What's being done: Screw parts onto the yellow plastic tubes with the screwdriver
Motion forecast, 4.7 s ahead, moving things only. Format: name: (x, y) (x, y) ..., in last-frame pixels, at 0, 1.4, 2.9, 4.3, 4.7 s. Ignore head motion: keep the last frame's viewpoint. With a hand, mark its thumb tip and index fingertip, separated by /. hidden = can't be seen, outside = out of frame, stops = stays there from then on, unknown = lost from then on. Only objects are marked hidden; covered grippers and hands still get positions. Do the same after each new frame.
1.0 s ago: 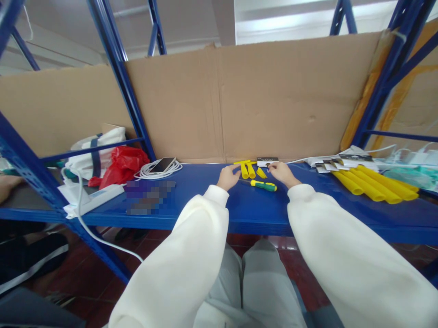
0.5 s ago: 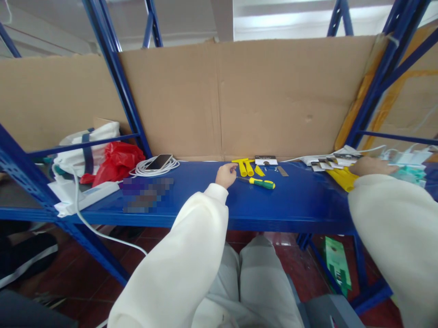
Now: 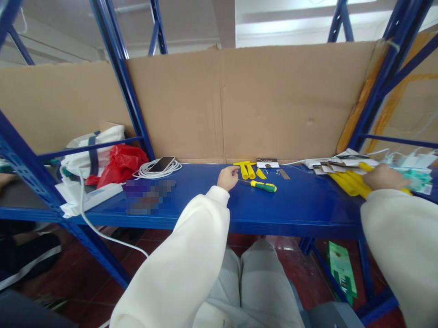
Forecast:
yellow T-shaped plastic scraper with tube handle: (368, 169) (243, 164) (228, 171) (234, 187) (236, 189)
black and white cardboard sleeve: (350, 162) (243, 157) (236, 170) (270, 161) (268, 163)
left hand: (234, 174)/(241, 168) (246, 164)/(246, 161) (218, 164)/(216, 164) (238, 174)/(219, 168) (240, 176)/(222, 169)
right hand: (366, 172)/(372, 168) (248, 170)/(248, 153) (245, 159)/(253, 168) (276, 159)/(277, 155) (272, 162)/(270, 160)

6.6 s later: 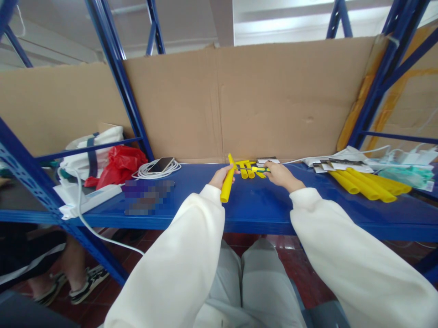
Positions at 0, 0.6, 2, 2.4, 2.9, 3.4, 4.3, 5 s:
left hand: (233, 164)/(237, 165) (233, 165)/(237, 167) (236, 167)/(239, 169) stops

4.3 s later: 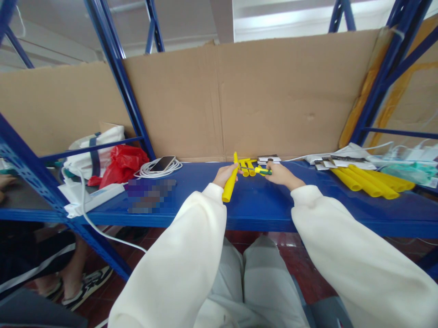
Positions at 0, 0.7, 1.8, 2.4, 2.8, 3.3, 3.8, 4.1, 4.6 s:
green and yellow screwdriver: (264, 170) (264, 171) (265, 170) (265, 171) (265, 171) (265, 172) (261, 179) stops
left hand: (238, 164)/(241, 170) (238, 164)/(241, 170) (238, 164)/(239, 171) (239, 164)/(238, 170) (239, 164)/(239, 171) (241, 164)/(239, 170) (242, 164)/(241, 170) (247, 166)/(248, 171) (249, 168)/(251, 173)
right hand: (265, 176)/(264, 171) (266, 175)/(264, 171) (265, 173)/(265, 171) (266, 176)/(263, 171) (266, 175)/(264, 172) (267, 176)/(263, 174) (262, 183)/(256, 180) (254, 173)/(252, 172) (253, 171)/(253, 172)

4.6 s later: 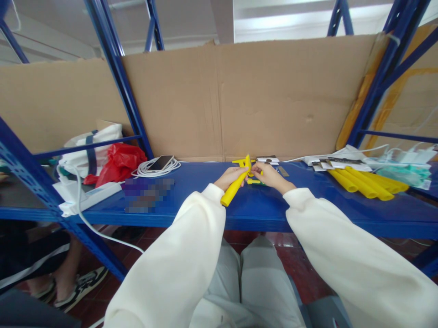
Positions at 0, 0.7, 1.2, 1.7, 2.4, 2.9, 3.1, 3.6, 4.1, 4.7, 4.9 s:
yellow T-shaped plastic scraper with tube handle: (236, 184) (233, 182) (233, 181) (256, 175) (248, 172) (224, 180) stops
left hand: (248, 168)/(249, 174) (241, 164)/(243, 170) (242, 162)/(244, 168) (261, 160)/(263, 164) (254, 165)/(257, 161) (227, 170)/(225, 162) (227, 171)/(224, 161) (230, 174)/(227, 164) stops
right hand: (251, 171)/(251, 172) (269, 167)/(266, 168) (280, 171)/(278, 172) (284, 163)/(281, 163) (276, 174)/(270, 172) (284, 173)/(276, 173) (283, 174)/(274, 173) (276, 175)/(266, 172) (274, 174)/(263, 168) stops

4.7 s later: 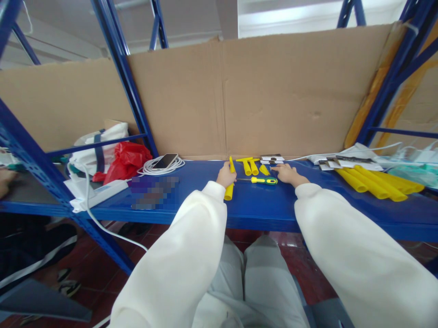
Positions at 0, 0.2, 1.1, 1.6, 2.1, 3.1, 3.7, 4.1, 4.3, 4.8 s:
green and yellow screwdriver: (264, 180) (264, 180) (263, 178) (265, 166) stops
left hand: (234, 173)/(232, 163) (234, 173)/(232, 163) (234, 173)/(232, 164) (236, 174)/(236, 164) (238, 175)/(238, 164) stops
right hand: (277, 174)/(267, 168) (276, 174)/(265, 169) (265, 182)/(261, 177) (268, 169)/(264, 163) (268, 170)/(264, 163) (267, 170)/(264, 163) (266, 170)/(265, 165) stops

